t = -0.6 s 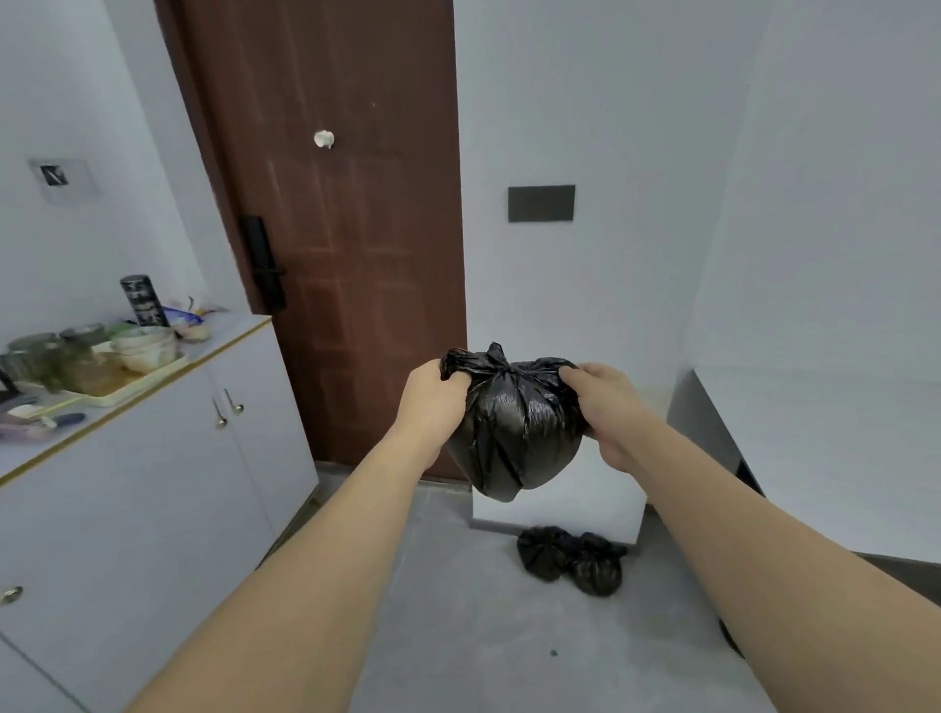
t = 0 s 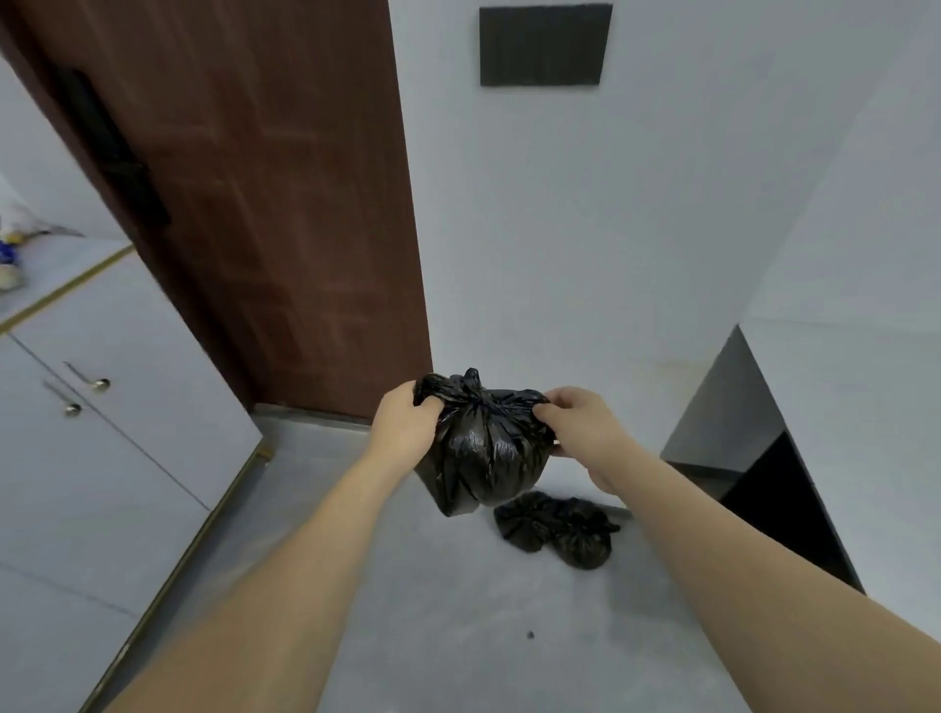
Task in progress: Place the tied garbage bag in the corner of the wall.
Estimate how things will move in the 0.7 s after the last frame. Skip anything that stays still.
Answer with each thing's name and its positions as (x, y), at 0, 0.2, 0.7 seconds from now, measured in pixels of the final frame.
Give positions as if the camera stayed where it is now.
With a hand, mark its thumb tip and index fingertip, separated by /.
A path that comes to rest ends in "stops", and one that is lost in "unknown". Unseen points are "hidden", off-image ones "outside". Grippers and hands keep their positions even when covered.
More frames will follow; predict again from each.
tied black garbage bag: (479, 444) (469, 459) (465, 513)
left hand: (435, 395)/(441, 407) (439, 424)/(448, 426) (450, 498)/(455, 499)
right hand: (538, 410)/(528, 417) (510, 436)/(507, 442) (487, 502)/(482, 505)

